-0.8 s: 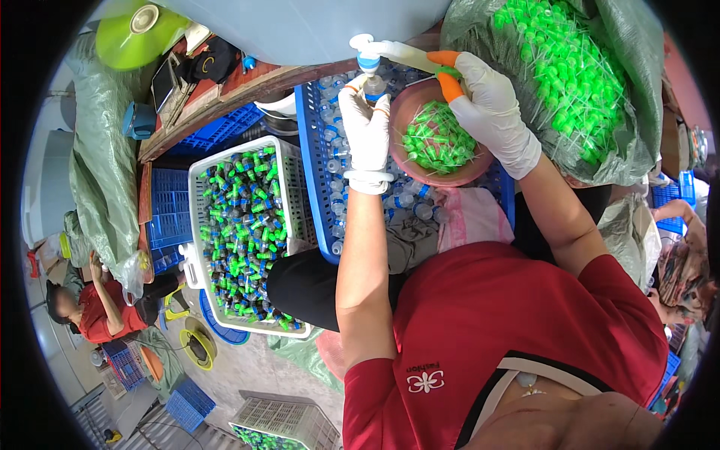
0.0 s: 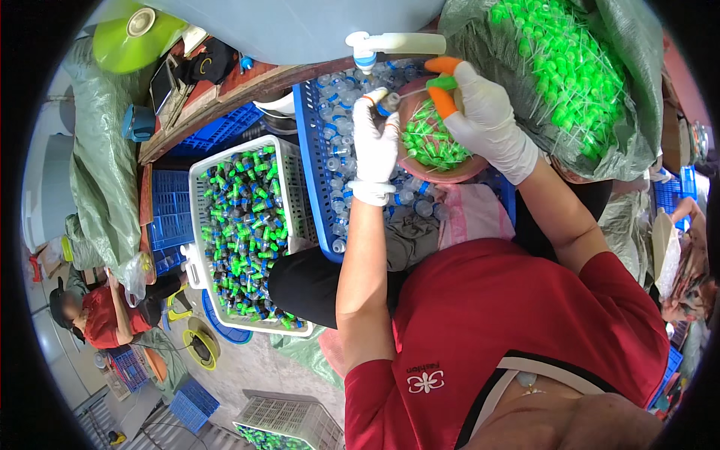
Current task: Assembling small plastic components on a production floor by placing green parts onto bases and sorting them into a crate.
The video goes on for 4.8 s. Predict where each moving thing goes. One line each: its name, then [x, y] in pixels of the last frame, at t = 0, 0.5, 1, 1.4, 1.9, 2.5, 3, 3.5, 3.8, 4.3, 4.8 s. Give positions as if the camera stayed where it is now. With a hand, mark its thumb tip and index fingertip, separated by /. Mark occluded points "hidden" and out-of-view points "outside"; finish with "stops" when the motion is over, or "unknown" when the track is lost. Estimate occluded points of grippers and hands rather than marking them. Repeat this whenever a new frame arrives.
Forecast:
small clear bottle with blue band: [388, 105] [426, 128] [420, 146] [416, 147] hidden hidden hidden hidden hidden hidden hidden
green cap with clear stem: [442, 83] [429, 108] [438, 134] [436, 143] hidden hidden hidden hidden hidden hidden hidden
small clear bottle with blue band: hidden hidden hidden hidden hidden hidden [368, 86] [370, 85] [369, 86] [374, 99] [420, 126]
green cap with clear stem: hidden hidden hidden hidden hidden hidden [457, 57] [457, 68] [457, 74] [457, 84] [427, 108]
left hand: [396, 115]/[383, 91] [431, 135]/[420, 108] [432, 155]/[423, 133] [430, 159]/[420, 137] [308, 169]/[292, 159] [363, 148]/[358, 133] [379, 94]/[365, 76] [381, 93]/[367, 74] [381, 93]/[366, 75] [387, 107]/[372, 87] [430, 136]/[420, 112]
right hand: [436, 95]/[433, 71] [438, 119]/[430, 108] [449, 140]/[441, 125] [443, 150]/[438, 132] [430, 133]/[426, 119] [443, 131]/[442, 123] [445, 68]/[439, 47] [444, 73]/[431, 53] [444, 74]/[430, 54] [441, 88]/[435, 60] [433, 126]/[434, 108]

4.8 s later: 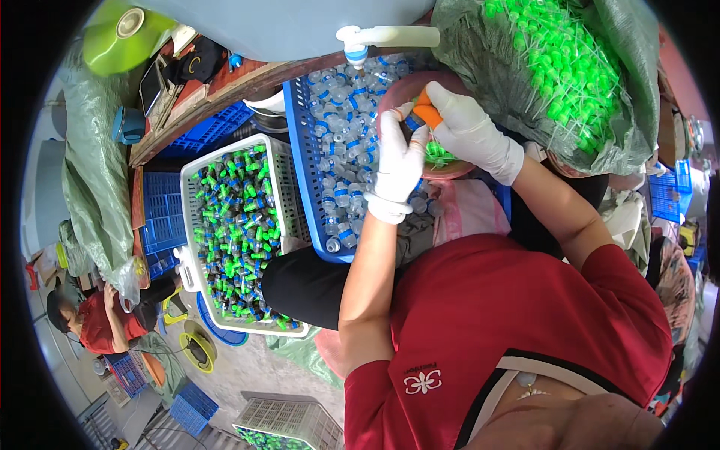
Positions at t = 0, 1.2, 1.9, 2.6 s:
small clear bottle with blue band: [414, 120] [413, 141] hidden hidden
green cap with clear stem: [421, 102] [432, 132] hidden hidden
left hand: [424, 130]/[414, 106] [418, 151]/[411, 128] [308, 172]/[295, 161] [353, 109]/[342, 95]
right hand: [428, 120]/[428, 102] [437, 143]/[430, 128] [417, 147]/[408, 136] [439, 114]/[432, 99]

